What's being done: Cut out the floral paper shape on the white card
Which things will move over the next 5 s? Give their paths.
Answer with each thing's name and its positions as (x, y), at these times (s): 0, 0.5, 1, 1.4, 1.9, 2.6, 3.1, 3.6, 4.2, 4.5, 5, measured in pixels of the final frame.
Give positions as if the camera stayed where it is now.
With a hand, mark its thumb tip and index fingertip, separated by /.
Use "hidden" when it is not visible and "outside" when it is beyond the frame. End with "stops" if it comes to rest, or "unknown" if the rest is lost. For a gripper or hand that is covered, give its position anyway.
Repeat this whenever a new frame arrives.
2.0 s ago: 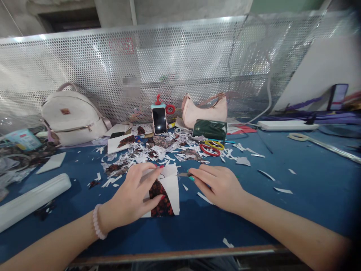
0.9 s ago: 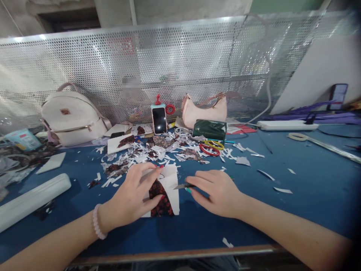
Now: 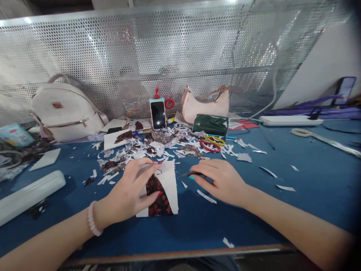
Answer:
white card with floral shape: (161, 190) (160, 192) (161, 192) (160, 192) (161, 192) (160, 190) (151, 178) (152, 179) (154, 184) stops
green-handled craft knife: (192, 173) (189, 172) (185, 175) (183, 187) (181, 191) (179, 204) (193, 189) (185, 168) stops
left hand: (154, 187)/(162, 166) (154, 189)/(163, 167) (155, 189)/(164, 167) (155, 189)/(163, 168) (155, 190)/(162, 169) (153, 186)/(150, 159) (148, 170)/(137, 142) (154, 173)/(153, 160) (156, 176)/(156, 167) stops
right hand: (193, 174)/(191, 173) (193, 174)/(189, 174) (190, 178)/(187, 179) (189, 187)/(180, 177) (184, 191)/(176, 180) (183, 193)/(179, 200) (192, 181)/(186, 181) (191, 169)/(186, 170) (189, 170)/(185, 172) stops

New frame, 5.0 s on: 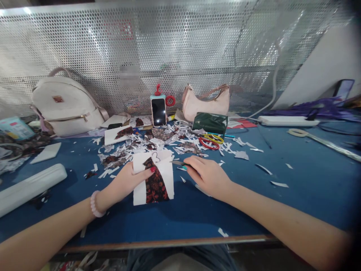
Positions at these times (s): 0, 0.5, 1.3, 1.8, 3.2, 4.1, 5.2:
white card with floral shape: (153, 177) (153, 175) (157, 176) (156, 177) (156, 179) (157, 179) (161, 182)
green-handled craft knife: (184, 163) (183, 166) (185, 166) (186, 163) (183, 165) (179, 173) (182, 198)
left hand: (155, 168)/(156, 163) (154, 167)/(153, 161) (157, 172)/(159, 162) (156, 172)/(157, 160) (156, 171)/(159, 163) (157, 171)/(159, 164) (160, 179)/(164, 177)
right hand: (187, 165)/(183, 167) (186, 168)/(183, 170) (189, 168)/(184, 167) (190, 165)/(186, 164) (189, 167)/(181, 165) (184, 175)/(179, 174) (185, 192)/(181, 196)

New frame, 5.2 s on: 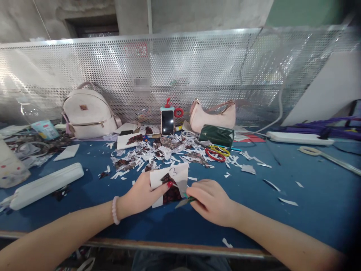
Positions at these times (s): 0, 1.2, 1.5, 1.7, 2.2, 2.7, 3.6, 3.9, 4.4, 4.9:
white card with floral shape: (169, 184) (165, 180) (166, 180) (165, 179) (165, 179) (164, 177) (163, 179) (163, 179) (165, 179) (167, 182)
green-handled craft knife: (188, 200) (190, 169) (190, 170) (190, 170) (189, 170) (190, 172) (192, 172) (191, 173) (192, 175) (188, 178)
left hand: (169, 182)/(172, 181) (167, 173)/(167, 168) (167, 173)/(167, 168) (167, 172)/(167, 167) (167, 171)/(166, 166) (165, 169)/(165, 164) (166, 172)/(167, 166) (166, 172)/(166, 166) (167, 173)/(167, 167) (168, 176)/(171, 171)
right hand: (191, 195)/(187, 199) (195, 173)/(186, 171) (194, 175)/(186, 172) (194, 175)/(186, 172) (194, 175)/(184, 172) (194, 176)/(185, 174) (195, 175)/(186, 173) (194, 176)/(186, 173) (193, 177)/(185, 176) (190, 181)/(185, 182)

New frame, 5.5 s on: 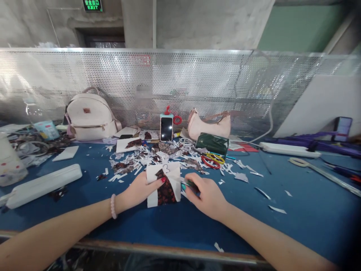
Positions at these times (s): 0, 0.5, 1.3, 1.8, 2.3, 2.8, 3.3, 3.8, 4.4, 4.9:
green-handled craft knife: (188, 184) (191, 199) (189, 183) (188, 179) stops
left hand: (164, 179)/(168, 174) (168, 187)/(171, 188) (162, 176)/(165, 169) (163, 179)/(165, 172) (163, 178)/(165, 172) (162, 178)/(165, 172) (162, 177)/(165, 175) (161, 175)/(162, 173) (163, 178)/(164, 173) (163, 177)/(164, 173)
right hand: (188, 186)/(185, 184) (192, 195)/(183, 196) (188, 185)/(187, 188) (189, 180)/(186, 183) (189, 179)/(186, 183) (189, 180)/(186, 183) (189, 180)/(186, 183) (188, 183)/(193, 192) (189, 180)/(189, 185) (188, 181)/(192, 190)

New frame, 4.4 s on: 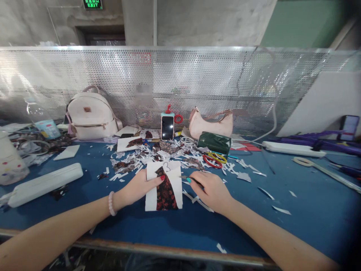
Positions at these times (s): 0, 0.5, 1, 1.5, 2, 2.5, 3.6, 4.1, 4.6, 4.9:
green-handled craft knife: (191, 178) (190, 179) (189, 181) (192, 178) (191, 179) (191, 179) (191, 178) (189, 180) (187, 184) (187, 185)
left hand: (165, 177)/(165, 172) (165, 177)/(165, 172) (165, 178)/(166, 174) (165, 176)/(166, 170) (166, 177)/(167, 171) (166, 178)/(167, 173) (164, 177)/(165, 172) (165, 178)/(167, 173) (168, 181)/(170, 178) (168, 182)/(170, 179)
right hand: (191, 179)/(191, 185) (190, 180)/(194, 189) (189, 181)/(193, 190) (190, 179)/(193, 187) (190, 180)/(192, 188) (191, 180)/(193, 188) (191, 179)/(194, 187) (189, 181)/(193, 190) (185, 187)/(191, 192) (186, 185)/(192, 195)

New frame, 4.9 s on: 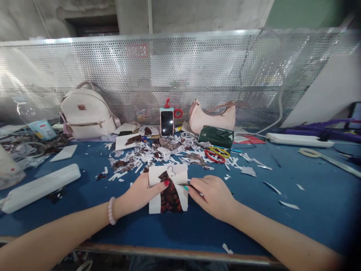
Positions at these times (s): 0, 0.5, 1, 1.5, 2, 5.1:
white card with floral shape: (168, 188) (161, 174) (162, 179) (163, 181) (163, 180) (163, 188)
green-handled craft knife: (189, 184) (191, 176) (193, 175) (192, 176) (191, 175) (189, 182)
left hand: (169, 182)/(171, 178) (159, 166)/(160, 161) (162, 171)/(163, 164) (164, 173)/(165, 164) (164, 173)/(165, 166) outside
right hand: (187, 185)/(195, 194) (191, 178)/(197, 187) (195, 179)/(194, 182) (194, 178)/(193, 184) (194, 178)/(189, 180) (193, 184)/(190, 183)

